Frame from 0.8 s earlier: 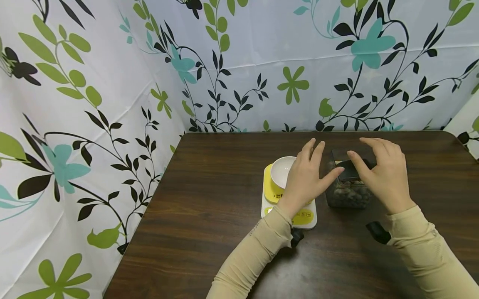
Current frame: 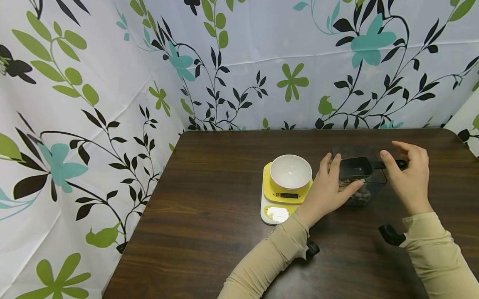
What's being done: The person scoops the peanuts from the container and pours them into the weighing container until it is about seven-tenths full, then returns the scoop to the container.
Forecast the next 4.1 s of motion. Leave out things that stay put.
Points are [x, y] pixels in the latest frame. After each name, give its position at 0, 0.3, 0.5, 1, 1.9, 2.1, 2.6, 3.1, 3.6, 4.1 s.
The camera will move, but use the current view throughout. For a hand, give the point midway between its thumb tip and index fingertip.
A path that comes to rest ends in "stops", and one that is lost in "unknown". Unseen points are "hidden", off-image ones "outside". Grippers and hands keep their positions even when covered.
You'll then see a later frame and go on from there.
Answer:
black plastic scoop: [364, 167] [364, 167] [363, 167] [364, 166] [369, 156] [371, 156] [367, 160] [365, 162] stops
right hand: [382, 147] [386, 151] [385, 153] [383, 158] [393, 148] [391, 145] [378, 148] [379, 152] stops

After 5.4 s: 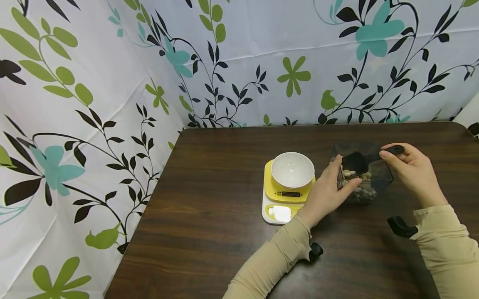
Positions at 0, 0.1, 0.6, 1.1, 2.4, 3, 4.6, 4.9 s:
black plastic scoop: [362, 160] [363, 161] [365, 165] [365, 166] [366, 165] [368, 165] [374, 163] [373, 158]
small scoopful of peanuts: hidden hidden hidden [349, 174] [348, 173] [348, 170] [352, 164] [352, 159]
right hand: [375, 152] [377, 152] [381, 154] [383, 158] [384, 155] [386, 157] [398, 157] [400, 152]

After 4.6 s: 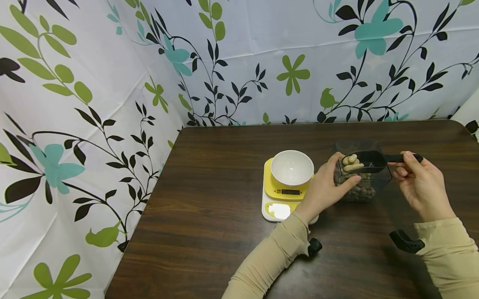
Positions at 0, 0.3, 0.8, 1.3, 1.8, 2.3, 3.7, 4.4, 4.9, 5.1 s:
black plastic scoop: [373, 161] [372, 155] [364, 144] [337, 143] [326, 147] [323, 149] [321, 157] [321, 157] [331, 150] [344, 146]
small scoopful of peanuts: [351, 162] [351, 157] [341, 147] [316, 147] [306, 152] [304, 154] [292, 173] stops
left hand: [344, 164] [343, 160] [327, 147] [295, 149] [288, 161] [287, 165] [287, 168] [287, 166] [296, 161] [305, 159]
right hand: [397, 155] [398, 150] [389, 136] [359, 136] [344, 141] [340, 143] [333, 144] [334, 142] [349, 136] [363, 132]

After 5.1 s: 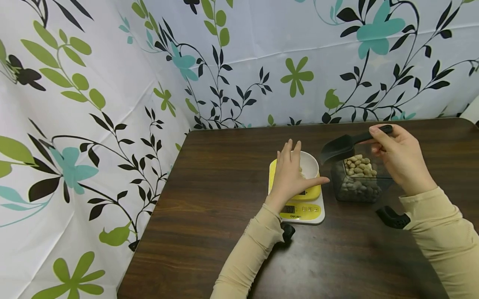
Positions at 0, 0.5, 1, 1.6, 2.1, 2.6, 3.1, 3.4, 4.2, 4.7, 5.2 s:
black plastic scoop: [347, 145] [374, 143] [388, 147] [382, 152] [380, 152] [378, 155] [374, 154] [374, 154] [371, 161] stops
left hand: [308, 159] [336, 157] [353, 161] stops
right hand: [366, 131] [397, 125] [401, 129] [382, 134] [381, 136] [379, 141] [374, 141] [377, 140] [378, 150] [381, 150] [384, 150]

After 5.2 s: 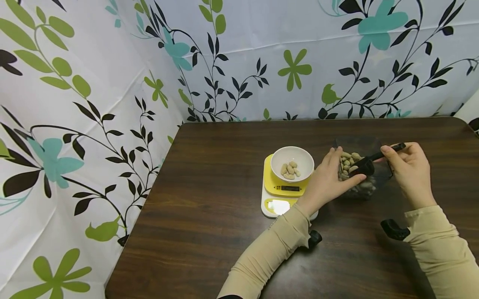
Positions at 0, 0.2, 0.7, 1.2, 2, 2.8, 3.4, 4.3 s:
right hand: [382, 149] [381, 150] [387, 152] [389, 150] [391, 150] [394, 155] [395, 156] [401, 161]

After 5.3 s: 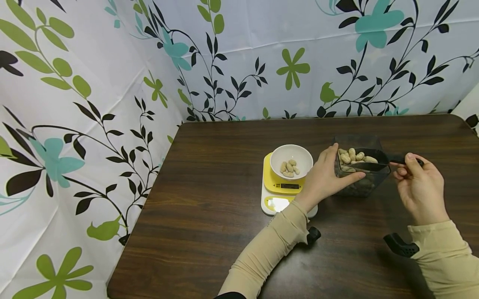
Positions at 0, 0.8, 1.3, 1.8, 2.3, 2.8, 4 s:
black plastic scoop: [373, 159] [363, 141] [339, 139] [330, 141] [326, 145] [322, 148] [323, 151]
scoopful of peanuts: [356, 156] [343, 140] [321, 140] [313, 145] [311, 149] [309, 153] [292, 165]
left hand: [345, 157] [323, 143] [293, 144] [281, 154] unknown
right hand: [400, 156] [389, 134] [365, 130] [351, 132] [346, 132] [341, 134] [338, 137]

